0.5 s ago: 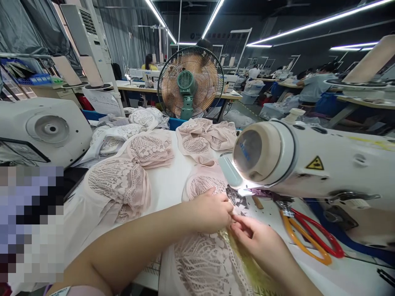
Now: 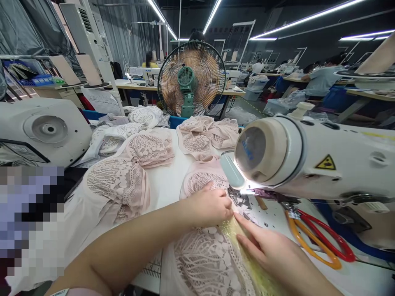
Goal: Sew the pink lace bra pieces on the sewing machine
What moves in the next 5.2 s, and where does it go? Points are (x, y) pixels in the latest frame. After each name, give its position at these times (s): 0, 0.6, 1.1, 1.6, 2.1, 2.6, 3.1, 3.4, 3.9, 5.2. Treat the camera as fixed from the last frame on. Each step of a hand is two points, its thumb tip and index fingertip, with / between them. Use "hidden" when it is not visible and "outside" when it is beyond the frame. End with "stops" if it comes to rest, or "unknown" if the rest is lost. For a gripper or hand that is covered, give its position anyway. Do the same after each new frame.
pink lace bra: (204, 249) (205, 238) (206, 247) (215, 230) (219, 236) (219, 239) (222, 238) (220, 233) (228, 217) (213, 190)
left hand: (224, 215)/(226, 216) (219, 198)/(224, 194) (245, 239)/(238, 237) (215, 201)/(224, 194) (227, 214)/(223, 209) (237, 217)/(228, 206) (237, 216)/(225, 203) (233, 212)/(222, 197) (242, 267)/(220, 205) (208, 200)/(209, 176)
right hand: (244, 231)/(234, 213) (242, 224)/(235, 209) (246, 240)/(249, 249) (243, 244)/(230, 234) (247, 239)/(235, 225) (251, 233)/(236, 222) (248, 227)/(235, 217) (246, 221)/(234, 209) (257, 243)/(241, 237) (251, 233)/(233, 209)

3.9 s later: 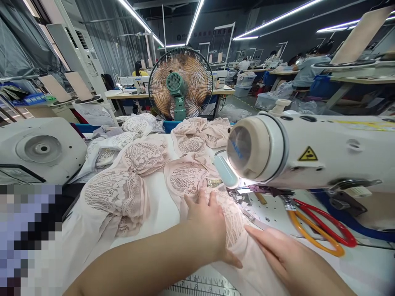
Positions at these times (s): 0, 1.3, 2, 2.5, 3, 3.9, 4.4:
pink lace bra: (230, 217) (213, 192) (214, 192) (206, 176) (204, 172) (200, 167) (200, 167)
left hand: (248, 269)/(221, 206) (209, 203)/(207, 178) (206, 185)/(207, 170) (225, 256)/(231, 223) (210, 233)/(224, 213) (222, 216)/(226, 214) (228, 229)/(225, 216)
right hand: (261, 241)/(246, 237) (254, 231)/(235, 209) (256, 240)/(237, 224) unknown

